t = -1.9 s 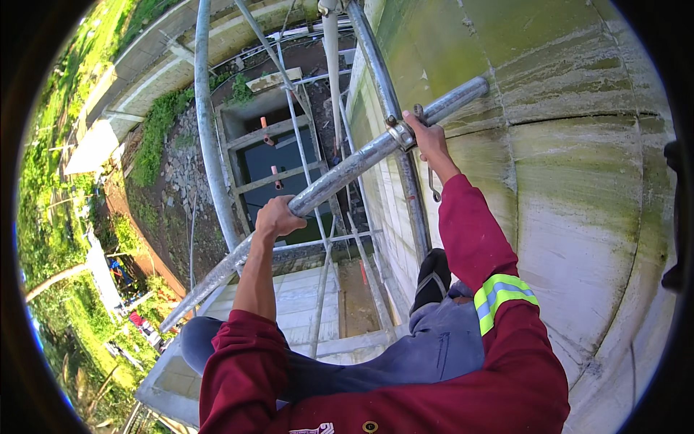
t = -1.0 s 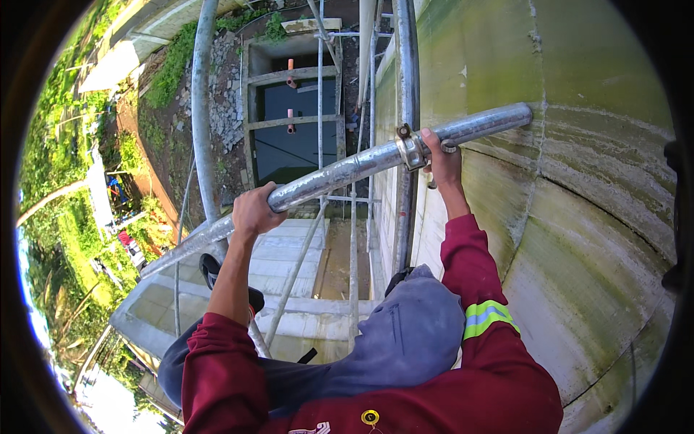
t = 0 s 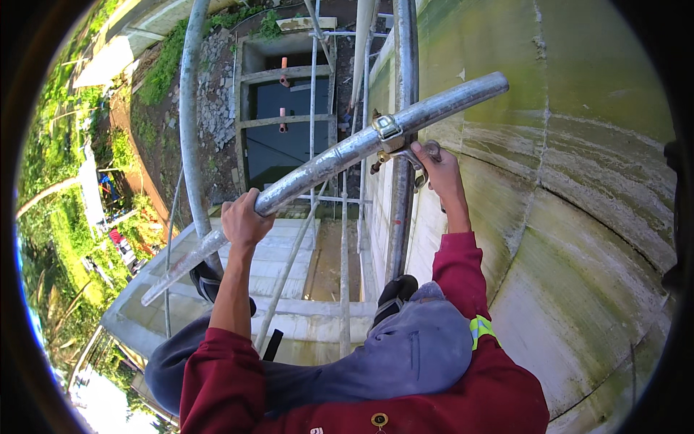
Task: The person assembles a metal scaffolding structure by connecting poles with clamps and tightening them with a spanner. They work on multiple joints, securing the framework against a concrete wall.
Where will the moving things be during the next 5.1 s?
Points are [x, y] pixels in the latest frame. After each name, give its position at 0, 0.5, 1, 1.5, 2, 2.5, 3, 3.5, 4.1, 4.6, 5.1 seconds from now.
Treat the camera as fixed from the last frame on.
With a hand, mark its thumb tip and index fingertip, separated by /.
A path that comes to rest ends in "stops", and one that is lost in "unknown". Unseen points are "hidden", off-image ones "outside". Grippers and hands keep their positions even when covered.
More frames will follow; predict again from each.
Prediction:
short galvanized steel pole: [309, 175] [324, 195] [317, 172] [335, 179] [334, 178] [334, 180] [332, 180] stops
metal scaffold clamp: [390, 139] [410, 163] [400, 139] [400, 151] [406, 150] [406, 152] [404, 153] stops
left hand: [270, 210]/[259, 200] [265, 236]/[261, 218] [269, 222]/[269, 195] [372, 118]/[375, 123] [380, 149]/[393, 136] [379, 145]/[386, 140] [374, 144]/[383, 137] [379, 136]/[386, 140] [381, 144]/[385, 142] [382, 138]/[387, 141] [379, 142]/[385, 132]
right hand: [412, 145]/[416, 159] [423, 155]/[428, 133] [440, 155]/[444, 147] [453, 127]/[438, 137] [457, 133]/[425, 139] stops

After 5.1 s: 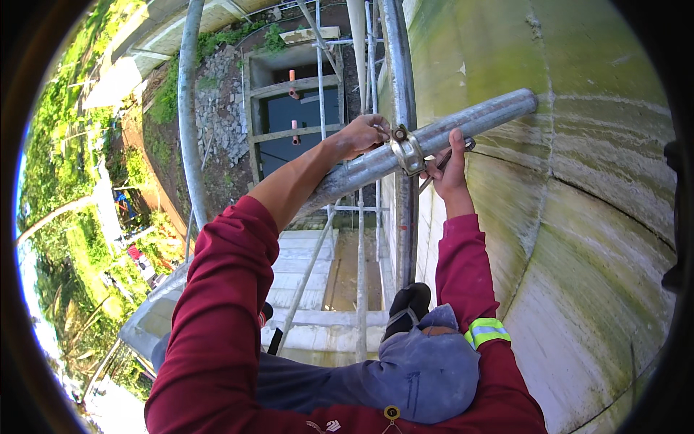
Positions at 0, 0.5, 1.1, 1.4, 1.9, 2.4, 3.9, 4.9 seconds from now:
short galvanized steel pole: [331, 184] [336, 183] [333, 185] [335, 184] [335, 185] [332, 184] [308, 212] [297, 213]
steel ring spanner: [442, 166] [445, 166] [442, 165] [445, 165] [443, 165] [442, 164] [375, 250] [364, 250]
left hand: [384, 143]/[389, 132] [387, 133]/[394, 137] [385, 136]/[392, 139] [392, 135]/[396, 141] [398, 139]/[404, 139] [387, 133]/[391, 140] [324, 221]/[313, 195] [331, 205]/[305, 186]
right hand: [459, 128]/[427, 134] [462, 130]/[430, 134] [459, 131]/[428, 134] [461, 130]/[430, 135] [460, 130]/[431, 132] [459, 127]/[427, 132] [372, 262]/[384, 263] [348, 231]/[355, 245]

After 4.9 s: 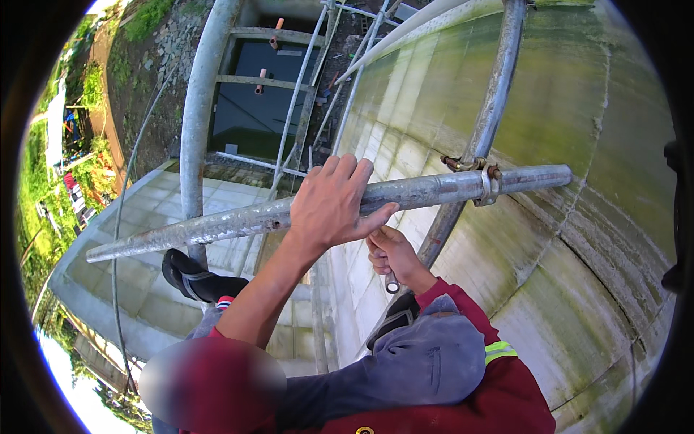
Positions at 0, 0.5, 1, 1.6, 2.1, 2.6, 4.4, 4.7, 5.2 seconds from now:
short galvanized steel pole: [342, 204] [344, 201] [359, 196] [405, 174] stops
steel ring spanner: [386, 252] [416, 211] [418, 268] [457, 130] hidden hidden [408, 188] [411, 188] [424, 193]
left hand: [390, 207]/[360, 174] [390, 208]/[359, 176] [382, 203]/[354, 177] [421, 194]/[405, 152] [423, 195]/[407, 158] [422, 195]/[406, 160] [423, 198]/[404, 164] [424, 196]/[405, 159] [423, 195]/[406, 159]
right hand: [370, 228]/[375, 244] [410, 202]/[404, 218] [425, 276]/[423, 283] [442, 137]/[416, 129] [438, 138]/[413, 127] [438, 142]/[415, 133] [439, 145]/[415, 144] [441, 143]/[415, 134] [458, 149]/[432, 135]

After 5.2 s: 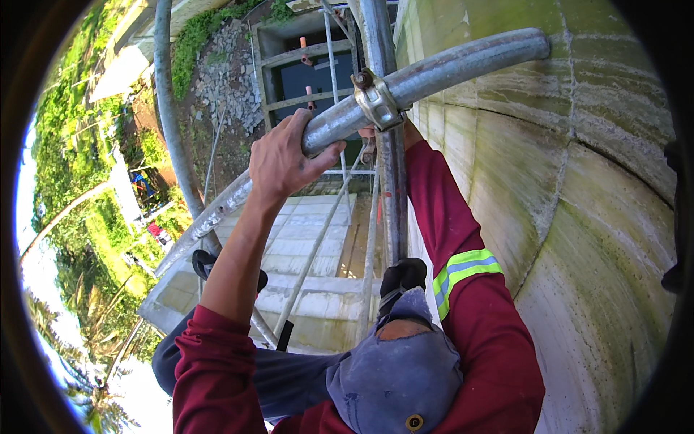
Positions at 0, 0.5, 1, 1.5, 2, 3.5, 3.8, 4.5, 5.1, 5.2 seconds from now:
short galvanized steel pole: [319, 133] [317, 133] [318, 133] [319, 134] [303, 144] [251, 166] [229, 202] stops
steel ring spanner: [370, 148] [369, 148] [366, 151] [364, 153] [453, 121] hidden hidden [167, 246] [245, 242] [252, 237]
brass-tinted scaffold clamp: hidden hidden hidden hidden hidden hidden hidden [186, 275] [216, 251] [227, 250]
left hand: [337, 149]/[309, 122] [337, 149]/[308, 123] [338, 149]/[308, 129] [336, 151]/[309, 129] [331, 145]/[303, 122] [266, 127]/[264, 128] [166, 109]/[187, 100] [185, 279]/[179, 257] [235, 265]/[217, 252] [239, 263]/[210, 249]
right hand: [386, 86]/[349, 86] [385, 83]/[346, 86] [386, 90]/[348, 91] [380, 91]/[346, 95] [438, 114]/[433, 126] unknown

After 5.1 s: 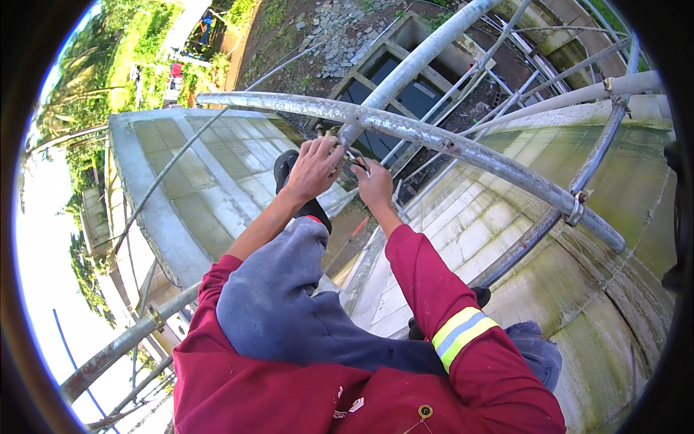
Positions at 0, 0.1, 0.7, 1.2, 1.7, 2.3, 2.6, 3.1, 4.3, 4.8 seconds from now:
steel ring spanner: [363, 166] [368, 168] [361, 184] [353, 188] [363, 202] [372, 200] [369, 209] [378, 192] [398, 173] [418, 151]
brass-tinted scaffold clamp: [332, 143] [341, 154] [334, 144] [333, 145] [331, 143] [332, 140] [332, 143] stops
left hand: [338, 173]/[342, 147] [345, 176]/[339, 137] [340, 148]/[326, 125] [333, 141]/[332, 126] [330, 140]/[330, 127] [333, 137]/[330, 125] [333, 135]/[333, 124] [331, 136]/[329, 125] [333, 141]/[326, 136] [325, 154]/[316, 153]
right hand: [354, 166]/[357, 159] [359, 166]/[362, 160] [359, 157]/[359, 155] [363, 160]/[356, 160] [372, 191]/[354, 199] [380, 186]/[362, 197] [375, 186]/[362, 199] [393, 177]/[379, 188] [384, 168]/[389, 174] [409, 119]/[414, 130]

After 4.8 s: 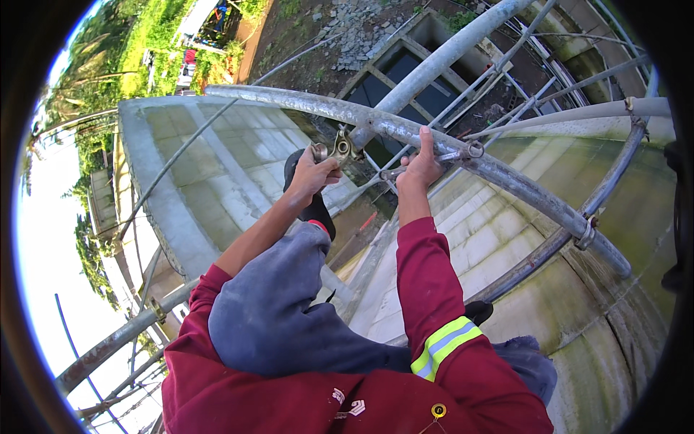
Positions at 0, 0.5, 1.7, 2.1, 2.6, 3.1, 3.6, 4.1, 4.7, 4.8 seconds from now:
short galvanized steel pole: [445, 145] [435, 164] [439, 155] [444, 155] [438, 150] [442, 145] [445, 142] [456, 141] stops
steel ring spanner: [432, 161] [429, 181] [434, 173] [432, 169] [434, 168] [438, 163] [440, 154] stops
brass-tinted scaffold clamp: [338, 148] [335, 153] [352, 138] [356, 135] [361, 141] [365, 134] [371, 128] [383, 102] [373, 109] [377, 109]
left hand: [335, 157]/[327, 155] [334, 160]/[330, 155] [346, 138]/[347, 139] [342, 135]/[352, 143] [353, 135]/[361, 140] [350, 129]/[367, 138] [359, 130]/[367, 134] [392, 102]/[378, 95] [393, 86]/[392, 76] [388, 91]/[390, 82]
right hand: [425, 127]/[429, 137] [420, 150]/[427, 154] [425, 139]/[430, 146] [423, 138]/[429, 145] [427, 132]/[431, 140] [430, 128]/[433, 135] [429, 124]/[432, 132] [425, 125]/[422, 133] stops

